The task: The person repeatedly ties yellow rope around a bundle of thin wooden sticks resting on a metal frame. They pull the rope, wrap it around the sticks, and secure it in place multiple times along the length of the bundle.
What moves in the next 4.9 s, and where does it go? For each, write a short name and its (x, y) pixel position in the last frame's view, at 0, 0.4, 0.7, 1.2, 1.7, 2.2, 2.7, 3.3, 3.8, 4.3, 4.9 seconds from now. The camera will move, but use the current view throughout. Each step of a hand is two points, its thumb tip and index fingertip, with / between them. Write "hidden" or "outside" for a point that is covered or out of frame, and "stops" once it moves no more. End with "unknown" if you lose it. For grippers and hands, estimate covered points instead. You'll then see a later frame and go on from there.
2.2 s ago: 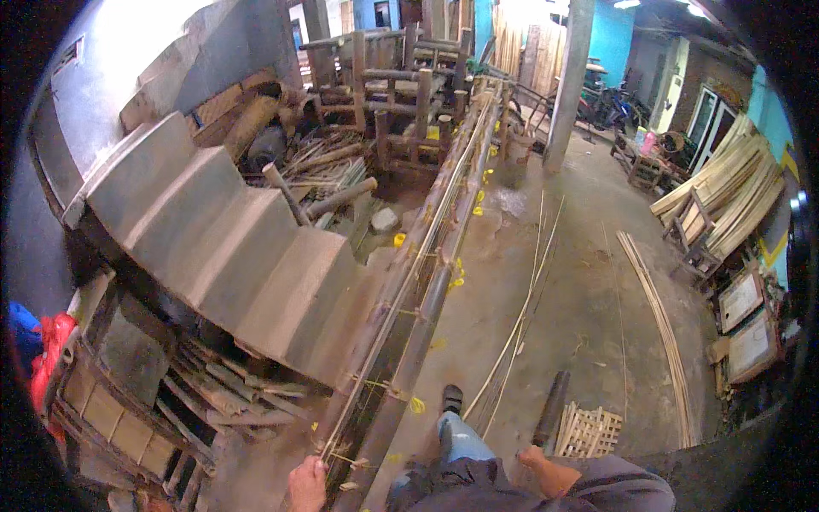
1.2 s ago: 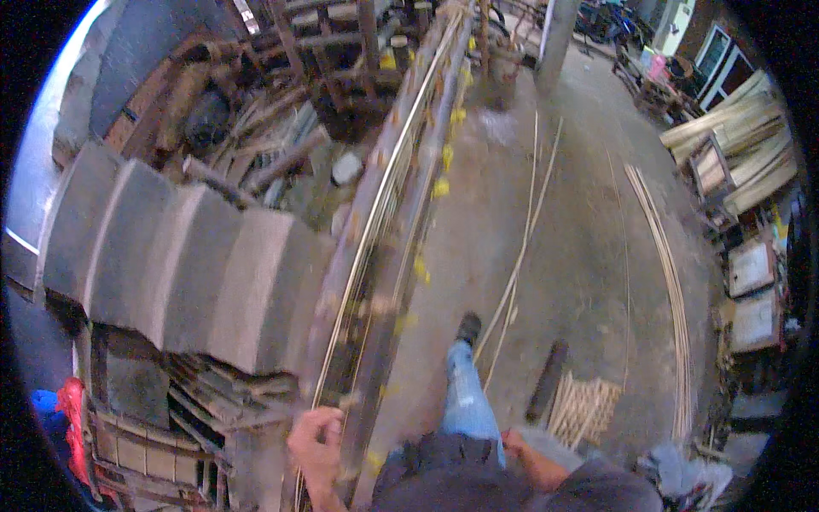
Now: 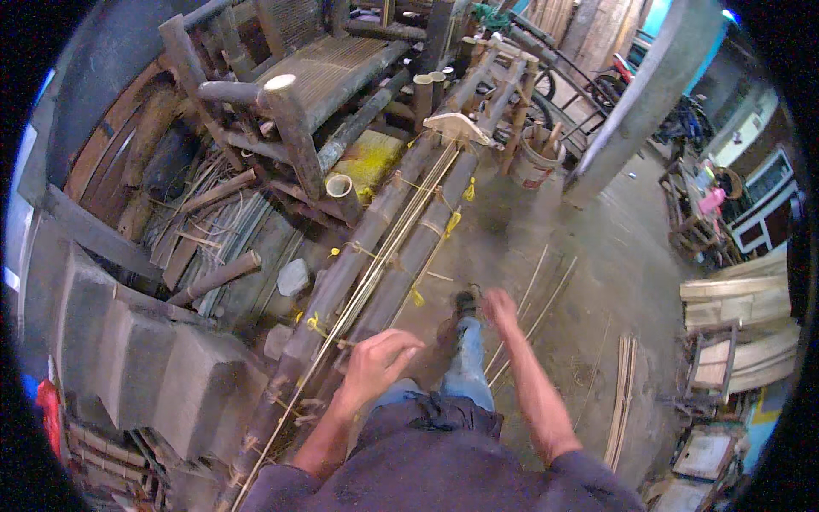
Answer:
long thin bamboo strip: (314, 365) (314, 365) (317, 371) (364, 258) (347, 281) (358, 294) (347, 299) (378, 280) stops
yellow rope bundle: hidden hidden hidden (453, 219) (453, 219) (453, 219) (372, 201) (404, 176) (376, 191) stops
yellow rope bundle: hidden hidden hidden hidden hidden hidden hidden (475, 327) (467, 284) stops
left hand: (413, 350)/(416, 345) (476, 270)/(471, 261) (586, 141)/(570, 125) (412, 201)/(410, 227) (402, 210)/(395, 230) (408, 214)/(400, 215) (420, 196)/(412, 200) (392, 172)/(400, 181) (362, 187)/(357, 195) (434, 153)/(430, 154) (453, 162)/(447, 164)
right hand: (487, 294)/(484, 299) (451, 146)/(446, 145) (507, 100)/(501, 101) (490, 98)/(486, 127) (453, 101)/(455, 123) (496, 255)/(486, 243) (393, 181)/(386, 182) (448, 271)/(441, 270) (438, 189)/(443, 194) (505, 205)/(507, 209) (431, 132)/(424, 135)

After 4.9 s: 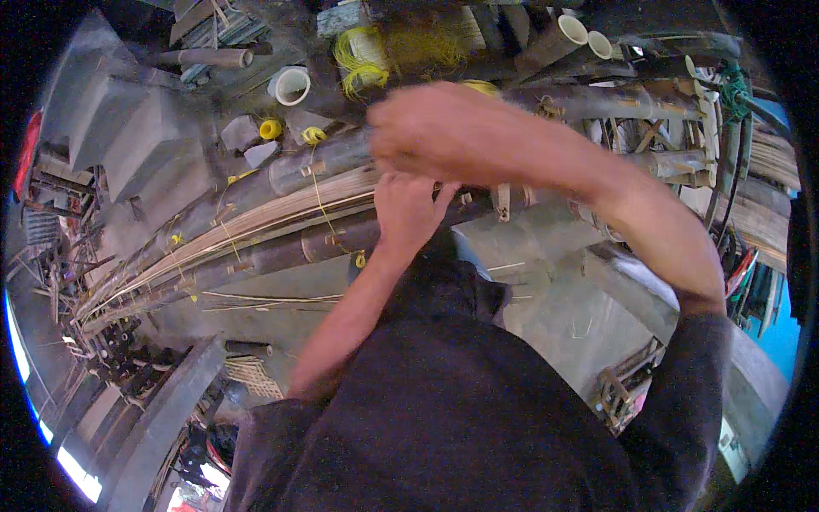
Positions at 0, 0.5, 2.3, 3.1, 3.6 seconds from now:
long thin bamboo strip: (262, 228) (265, 227) (193, 262) (175, 263) (182, 254)
yellow rope bundle: (479, 87) (440, 268) (356, 255) (356, 255) hidden
yellow rope bundle: hidden hidden (224, 250) (176, 241) (176, 241)
yellow rope bundle: hidden hidden (254, 275) (173, 223) (141, 198)
left hand: (442, 183)/(435, 176) (444, 178)/(431, 176) (243, 240)/(243, 239) (159, 201)/(166, 189) (195, 259)/(197, 255)
right hand: (398, 163)/(390, 151) (434, 260)/(429, 254) (227, 242)/(238, 235) (223, 312)/(225, 291) (153, 201)/(166, 186)

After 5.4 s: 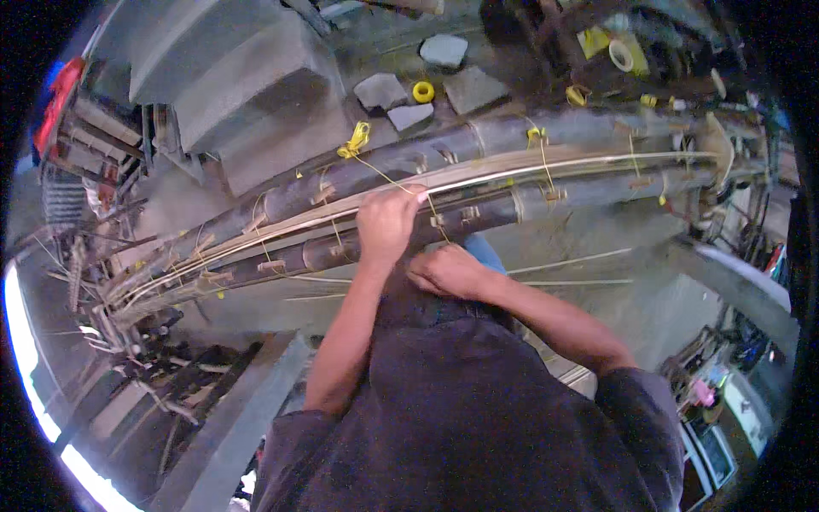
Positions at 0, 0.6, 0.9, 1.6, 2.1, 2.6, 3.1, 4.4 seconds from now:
long thin bamboo strip: (346, 212) (362, 193) (362, 193) (340, 181) (269, 217) stops
yellow rope bundle: (354, 141) (425, 116) (425, 116) hidden hidden hidden hidden hidden
yellow rope bundle: hidden (389, 262) (483, 226) hidden hidden hidden hidden hidden
yellow rope bundle: hidden hidden hidden (327, 143) (337, 79) (294, 126) (259, 173) (259, 173)
yellow rope bundle: hidden hidden hidden hidden (316, 285) (215, 287) stops
left hand: (430, 192)/(418, 191) (381, 90)/(379, 90) (271, 144)/(282, 137) (354, 197)/(352, 192) (335, 128)/(343, 145) (212, 146)/(222, 136) (252, 216)/(256, 199) (206, 156)/(215, 146)
right hand: (418, 273)/(423, 267) (501, 218)/(497, 223) (397, 268)/(400, 262) (300, 113)/(326, 114) (343, 290)/(351, 286) (265, 208)/(260, 201) (298, 280)/(303, 278) (260, 330)/(252, 297)

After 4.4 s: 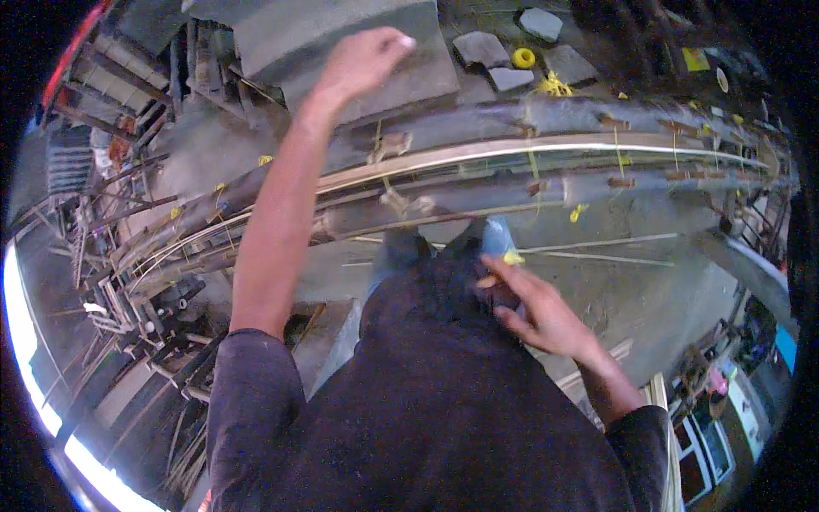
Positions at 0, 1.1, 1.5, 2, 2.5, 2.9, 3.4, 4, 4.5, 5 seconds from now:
long thin bamboo strip: (429, 157) (429, 157) (429, 157) (429, 157) (429, 157) (429, 157) (423, 144) (404, 157) (404, 157) (395, 152)
yellow rope bundle: (512, 259) (346, 71) (336, 96) (336, 106) (337, 119) hidden hidden hidden hidden hidden
yellow rope bundle: hidden (332, 294) (325, 249) hidden hidden hidden hidden hidden hidden hidden
yellow rope bundle: hidden hidden hidden hidden hidden (329, 244) (224, 171) (319, 98) (305, 166) (305, 166)
yellow rope bundle: hidden hidden hidden hidden hidden hidden hidden (307, 262) (296, 261) (283, 260)
left hand: (415, 43)/(408, 41) (373, 137)/(375, 157) (379, 66)/(380, 70) (255, 146)/(268, 129) (214, 209)/(224, 199) (247, 198)/(255, 182) (319, 187)/(318, 183) (290, 128)/(306, 145) (211, 154)/(221, 144) (248, 211)/(249, 205)
right hand: (491, 302)/(477, 254) (371, 270)/(379, 270) (448, 186)/(442, 173) (448, 158)/(448, 151) (446, 163)/(453, 154) (339, 272)/(340, 255) (244, 127)/(264, 125) (310, 278)/(320, 271) (273, 278)/(275, 262) (197, 149)/(213, 137)

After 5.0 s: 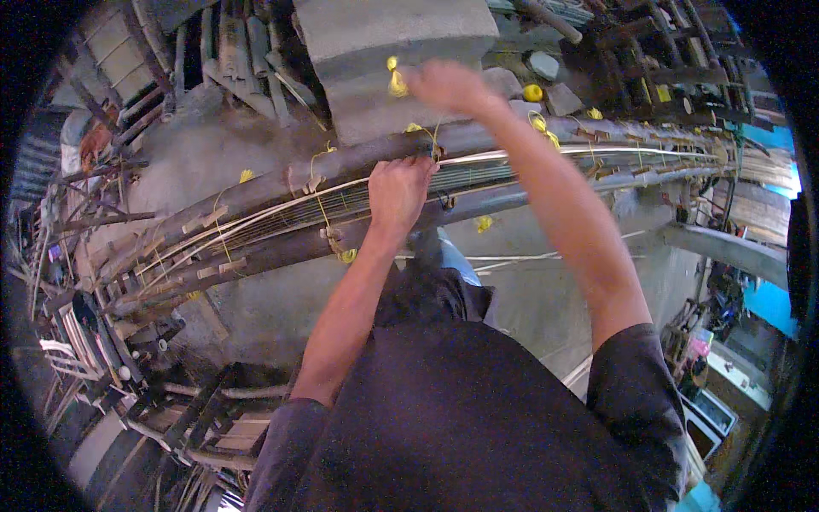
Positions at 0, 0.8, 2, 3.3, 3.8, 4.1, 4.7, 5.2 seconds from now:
long thin bamboo strip: (467, 159) (450, 163) (422, 168) (365, 187) (475, 151) (454, 164) (451, 157) (451, 157)
yellow rope bundle: (397, 79) (395, 37) (417, 123) hidden hidden hidden hidden hidden
yellow rope bundle: (347, 256) (347, 256) (347, 256) (360, 273) (227, 261) (305, 149) (315, 116) (266, 168)
left hand: (430, 171)/(424, 167) (427, 168)/(419, 167) (245, 128)/(256, 121) (305, 205)/(306, 198) (313, 201)/(308, 196) (322, 199)/(315, 200) (320, 120)/(315, 136) (189, 198)/(206, 192)
right hand: (394, 78)/(403, 77) (416, 62)/(408, 78) (474, 230)/(474, 206) (363, 277)/(364, 279) (221, 233)/(210, 223) (287, 130)/(302, 140) (378, 196)/(366, 184) (336, 228)/(331, 237)

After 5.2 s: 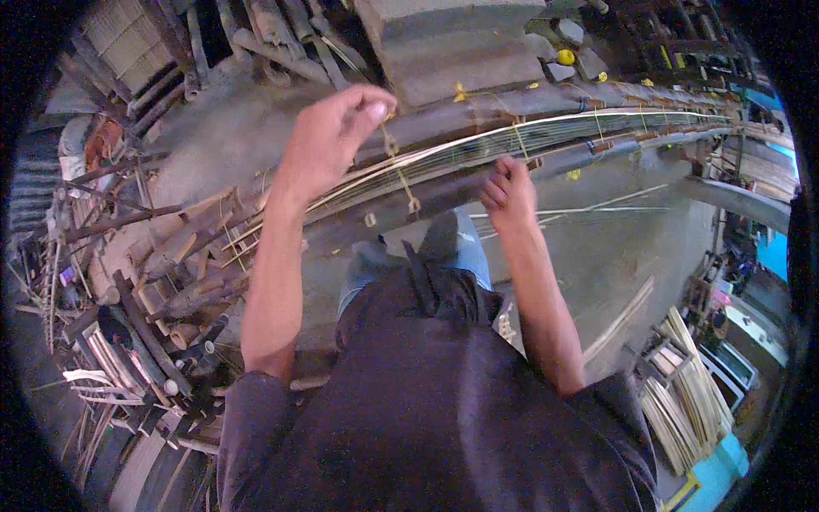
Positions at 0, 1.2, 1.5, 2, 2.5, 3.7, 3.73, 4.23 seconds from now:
long thin bamboo strip: (512, 125) (478, 138) (508, 127) stops
yellow rope bundle: hidden (394, 247) (388, 65) (385, 94) (382, 112) hidden hidden hidden
yellow rope bundle: hidden hidden (438, 238) (419, 239) (412, 251) (400, 245) stops
left hand: (382, 109)/(387, 109) (385, 172)/(379, 172) (387, 110)/(380, 133) (395, 72)/(384, 98) (388, 88)/(379, 105) (246, 205)/(255, 198) (238, 214)/(246, 206) (179, 253)/(193, 242)
right hand: (501, 167)/(497, 176) (385, 249)/(400, 244) (379, 327)/(390, 301) (419, 204)/(425, 199) (398, 262)/(405, 259) (469, 138)/(467, 131) (478, 132)/(477, 125) (455, 175)/(447, 155)

